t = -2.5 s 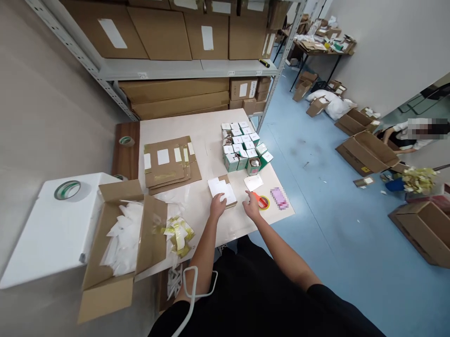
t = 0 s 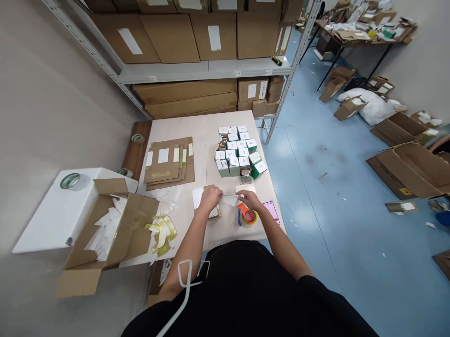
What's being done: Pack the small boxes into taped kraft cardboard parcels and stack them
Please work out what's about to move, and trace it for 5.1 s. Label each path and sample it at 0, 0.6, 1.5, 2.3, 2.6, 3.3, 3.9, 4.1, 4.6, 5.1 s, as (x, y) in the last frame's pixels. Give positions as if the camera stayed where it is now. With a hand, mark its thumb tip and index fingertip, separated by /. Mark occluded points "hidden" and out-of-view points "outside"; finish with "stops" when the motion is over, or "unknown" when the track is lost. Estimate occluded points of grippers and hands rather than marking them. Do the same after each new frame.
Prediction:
white adhesive label: (229, 199) (212, 189) (216, 186) (218, 189) (225, 199) (223, 201) (222, 199) (219, 199) (215, 199) (218, 211)
label backing paper: hidden hidden hidden hidden hidden hidden hidden (228, 192) (228, 193) (225, 210)
left hand: (221, 195)/(222, 198) (211, 191)/(210, 190) (217, 190)/(214, 188) (219, 194)/(208, 186) (226, 201)/(227, 197) (225, 205)/(226, 203) (224, 202)/(224, 196) (213, 196)/(219, 196) (208, 197)/(211, 199) (216, 210)/(220, 214)
right hand: (239, 197)/(235, 194) (232, 194)/(230, 188) (228, 198)/(229, 199) (227, 200)/(227, 200) (225, 200)/(225, 200) (224, 202)/(225, 203) (223, 202)/(224, 202) (224, 203)/(225, 204) (231, 205)/(233, 206) (224, 208)/(225, 208)

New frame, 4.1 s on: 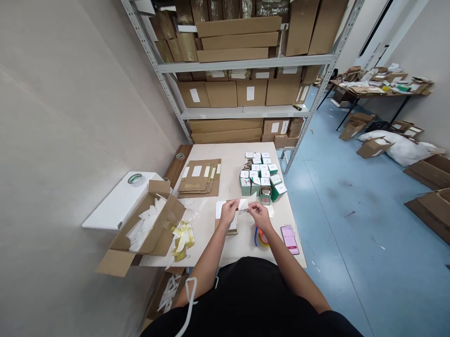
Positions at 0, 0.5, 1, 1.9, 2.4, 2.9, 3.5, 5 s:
white adhesive label: (244, 203) (241, 203) (241, 215) (76, 308) outside outside (122, 271) (223, 220)
label backing paper: (252, 198) (252, 199) (247, 215) (144, 266) (96, 329) outside hidden hidden
left hand: (240, 198)/(243, 202) (236, 199)/(236, 203) (241, 212)/(243, 219) (57, 326)/(81, 319) outside outside (132, 289)/(130, 281) (218, 226)/(216, 228)
right hand: (248, 207)/(248, 209) (254, 210)/(255, 212) (247, 213)/(247, 215) (147, 269)/(157, 268) (96, 328)/(108, 322) (94, 332)/(104, 330) (122, 284)/(132, 286) (227, 226)/(230, 223)

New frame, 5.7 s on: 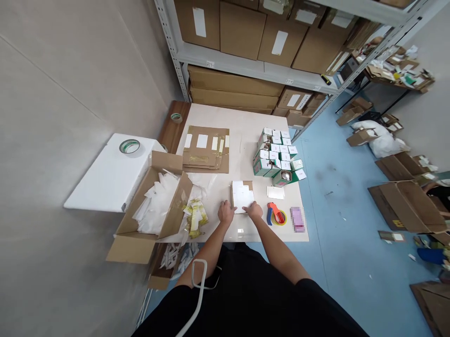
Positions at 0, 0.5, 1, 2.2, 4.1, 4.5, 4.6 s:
small taped kraft parcel: (242, 196) (240, 195) (226, 197) (195, 273) outside outside outside
right hand: (244, 207)/(251, 206) (254, 208)/(257, 207) (233, 210)/(237, 199) (217, 261)/(203, 260) outside outside outside

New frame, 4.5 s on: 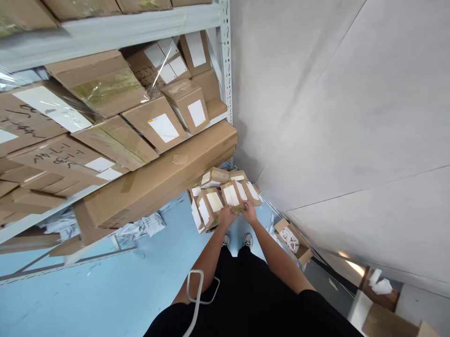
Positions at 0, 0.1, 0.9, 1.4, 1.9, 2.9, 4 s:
left hand: (233, 212)/(235, 208) (232, 212)/(234, 208) (244, 207)/(248, 197) (299, 261)/(306, 250) outside outside outside
right hand: (242, 210)/(242, 203) (242, 209)/(242, 201) (257, 214)/(263, 205) (309, 281)/(319, 270) outside outside outside

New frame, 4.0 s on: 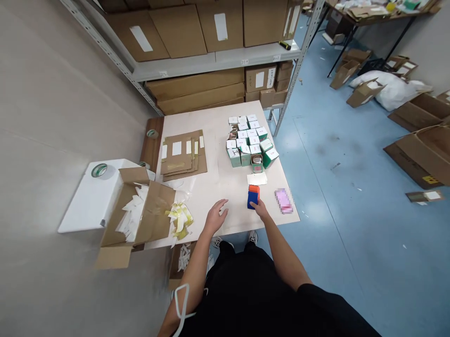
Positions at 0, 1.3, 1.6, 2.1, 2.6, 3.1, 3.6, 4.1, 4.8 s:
orange and blue tape dispenser: (253, 197) (176, 200) (161, 198) (106, 210) (86, 220) (82, 215) stops
left hand: (227, 209)/(229, 200) (124, 186)/(135, 186) (95, 208)/(91, 191) (4, 267)/outside outside (75, 231)/(75, 220) (169, 194)/(173, 185) (217, 182)/(220, 175) (256, 169)/(252, 159)
right hand: (250, 201)/(251, 198) (173, 206)/(180, 200) (158, 204)/(168, 200) (109, 221)/(114, 215) (90, 228)/(84, 220) (121, 216)/(112, 207) (211, 200)/(211, 192) (251, 175)/(253, 166) (256, 166)/(257, 157)

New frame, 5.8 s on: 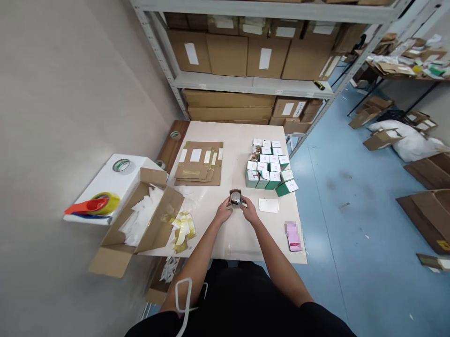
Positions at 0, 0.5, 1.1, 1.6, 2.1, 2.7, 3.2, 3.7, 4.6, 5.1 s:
open-topped small green box: (236, 199) (206, 217) (206, 219) (205, 217) (208, 217) (204, 226) stops
pale blue tumbler with metal lid: (236, 198) (207, 215) (207, 217) (201, 214) (198, 200) (190, 210) (203, 199) (204, 196) (204, 201) (203, 202)
left hand: (232, 211)/(234, 195) (209, 226)/(206, 214) (206, 227)/(209, 210) (208, 225)/(209, 212) (212, 226)/(209, 205) (198, 207)/(182, 176) (201, 197)/(172, 163) (202, 193)/(180, 162) (201, 196)/(185, 164) (205, 198)/(189, 167)
right hand: (241, 206)/(240, 196) (211, 220)/(210, 212) (208, 222)/(212, 218) (199, 219)/(206, 213) (199, 195)/(210, 188) (191, 197)/(208, 173) (196, 219)/(218, 180) stops

